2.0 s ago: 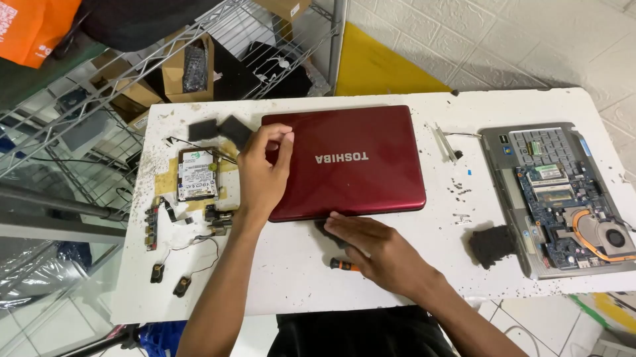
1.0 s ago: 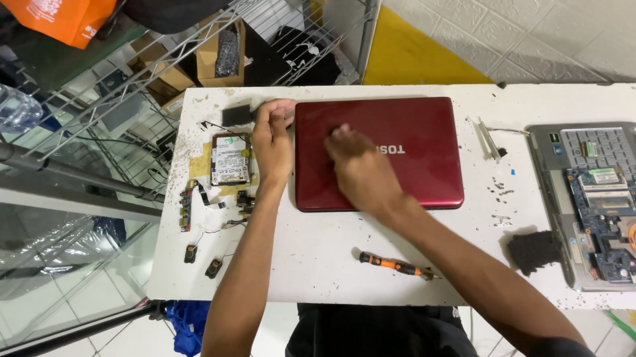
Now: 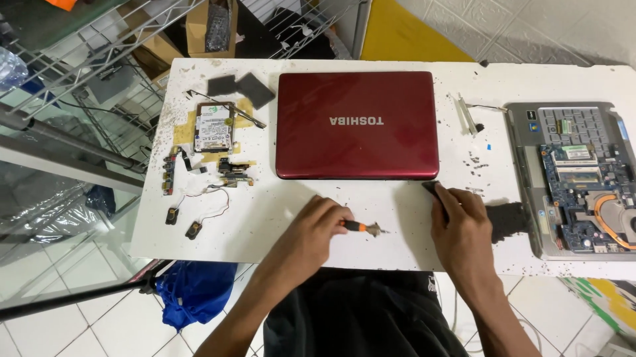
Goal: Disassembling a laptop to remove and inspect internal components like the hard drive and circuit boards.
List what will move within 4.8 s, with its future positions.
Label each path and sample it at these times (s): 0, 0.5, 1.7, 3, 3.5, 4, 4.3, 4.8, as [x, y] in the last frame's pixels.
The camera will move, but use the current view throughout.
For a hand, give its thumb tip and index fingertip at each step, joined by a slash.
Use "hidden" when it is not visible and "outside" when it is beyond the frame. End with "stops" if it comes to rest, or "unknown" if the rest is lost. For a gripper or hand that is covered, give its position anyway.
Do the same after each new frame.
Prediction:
black foam sponge: [434, 191] [275, 242] [248, 271] [297, 214] [283, 231] [274, 280] [346, 242] [420, 218]
orange and black screwdriver: [356, 227] [229, 219] [172, 250] [236, 215] [213, 202] [241, 209] [298, 207] [299, 220]
left hand: [343, 231]/[350, 222] [225, 219]/[226, 207] [170, 254]/[171, 242] [233, 221]/[235, 206] [210, 211]/[209, 194] [241, 222]/[233, 204] [290, 222]/[292, 203] [225, 192]/[230, 173]
right hand: [436, 203]/[440, 184] [308, 264]/[284, 233] [280, 267]/[248, 274] [312, 245]/[296, 225] [308, 250]/[289, 236] [290, 295]/[278, 287] [351, 247]/[345, 232] [424, 211]/[423, 207]

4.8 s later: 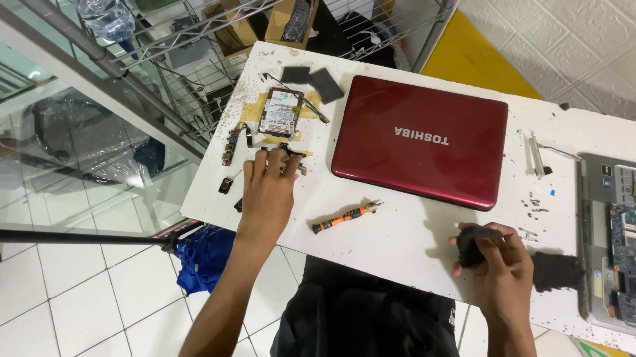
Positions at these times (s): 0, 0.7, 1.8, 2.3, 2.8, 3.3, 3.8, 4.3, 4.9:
red Toshiba laptop: [421, 141] [421, 141] [423, 139] [428, 138] [431, 133] [429, 140] [438, 132] [445, 110] [428, 106]
black foam sponge: [475, 245] [469, 234] [455, 229] hidden hidden hidden hidden hidden [494, 199]
left hand: [286, 174]/[296, 158] [390, 193]/[412, 151] [445, 198]/[491, 168] [448, 190]/[503, 185] [465, 175]/[512, 179] [432, 176]/[496, 166] [480, 68]/[497, 69] [483, 6]/outside [413, 22]/[387, 18]
right hand: [480, 239]/[481, 236] [475, 234]/[463, 224] [452, 229]/[456, 203] [459, 226]/[459, 205] [456, 226]/[451, 203] [455, 223]/[448, 202] [458, 227]/[449, 193] [457, 218]/[452, 194] [501, 197]/[485, 191]

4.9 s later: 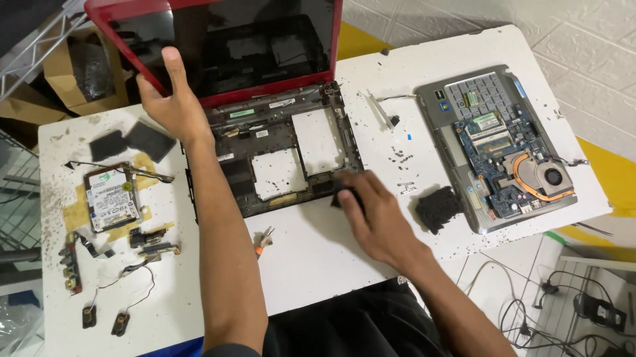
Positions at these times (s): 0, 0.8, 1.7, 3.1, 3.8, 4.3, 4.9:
red Toshiba laptop: [263, 111] [265, 109] [260, 110] [260, 108] [262, 110] [271, 123] [271, 143]
black foam sponge: [344, 193] [367, 144] [342, 166] [336, 176] [304, 233] hidden hidden
left hand: [166, 53]/[148, 52] [161, 62]/[167, 76] [159, 64]/[167, 90] [159, 64]/[167, 94] [105, 83]/[140, 74] [113, 94]/[134, 76] [119, 102]/[163, 117]
right hand: [345, 192]/[337, 186] [363, 136]/[362, 148] [336, 173]/[336, 177] [322, 181]/[321, 182] [302, 238]/[294, 213] [300, 239]/[295, 212] [298, 244]/[298, 214]

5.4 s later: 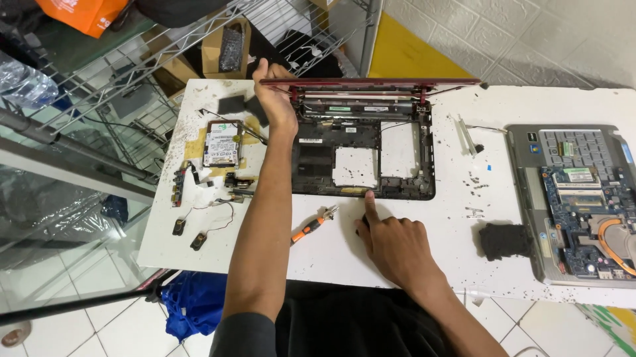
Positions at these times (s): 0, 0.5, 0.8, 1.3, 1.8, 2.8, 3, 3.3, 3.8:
black foam sponge: [365, 222] [364, 223] [365, 221] [367, 219] [367, 221] [380, 248] [389, 249] [393, 250] [396, 251]
left hand: [262, 62]/[279, 87] [358, 97]/[359, 74] [375, 94]/[409, 78] [371, 108]/[391, 92] [368, 152]/[392, 125] [373, 184]/[381, 181] [378, 185]/[384, 180] [383, 184]/[381, 178] [390, 182]/[392, 172]
right hand: [359, 223]/[369, 193] [356, 224]/[370, 190] [359, 225]/[370, 191] [365, 222]/[371, 197] [366, 222]/[372, 197] [370, 242]/[374, 218] [377, 243]/[380, 224] [383, 243]/[385, 226] [386, 242]/[390, 227]

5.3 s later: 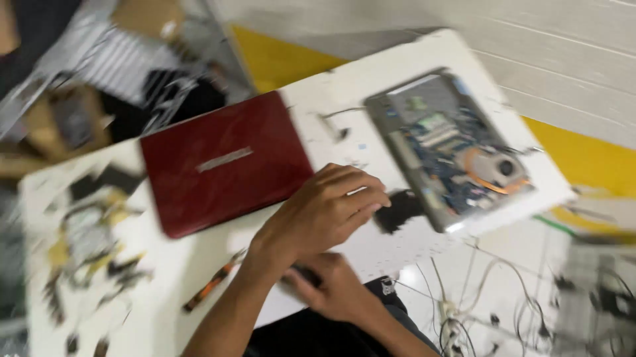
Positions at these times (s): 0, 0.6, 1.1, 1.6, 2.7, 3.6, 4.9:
black foam sponge: [306, 275] [243, 328] outside [194, 332] [191, 333] [166, 227] [205, 180]
small port circuit board with ribbon cable: [54, 298] [54, 298] [54, 298] [54, 298] outside [140, 231] [177, 204]
left hand: [371, 205]/[380, 204] outside outside outside outside [91, 251]/[97, 233] [160, 193]/[175, 223]
right hand: [287, 272]/[286, 269] [226, 313]/[229, 310] outside/[167, 352] [172, 327]/[186, 321] [168, 327]/[183, 324] [156, 235]/[167, 242] [195, 190]/[201, 192]

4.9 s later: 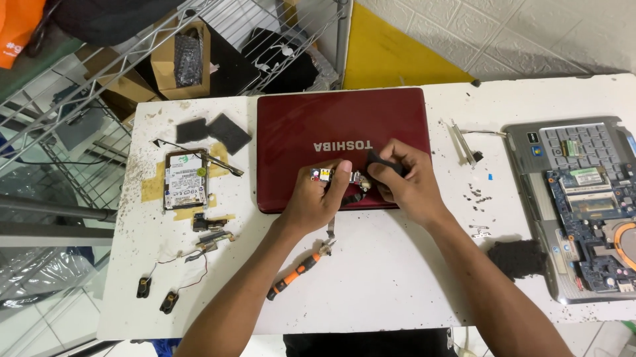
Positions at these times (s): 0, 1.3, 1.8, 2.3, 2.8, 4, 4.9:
black foam sponge: [383, 166] [373, 178] [376, 167] [378, 169] [379, 175] [380, 169] [387, 170]
left hand: [349, 164]/[341, 198] [340, 167]/[336, 198] [336, 165]/[331, 199] [340, 162]/[335, 195] [345, 161]/[340, 194] [347, 165]/[342, 199] [338, 161]/[337, 197]
right hand: [368, 172]/[372, 176] [361, 174]/[369, 180] [361, 168]/[361, 164] [363, 170]/[363, 162] [369, 173]/[370, 167] [369, 167]/[367, 161] [370, 166]/[370, 159]

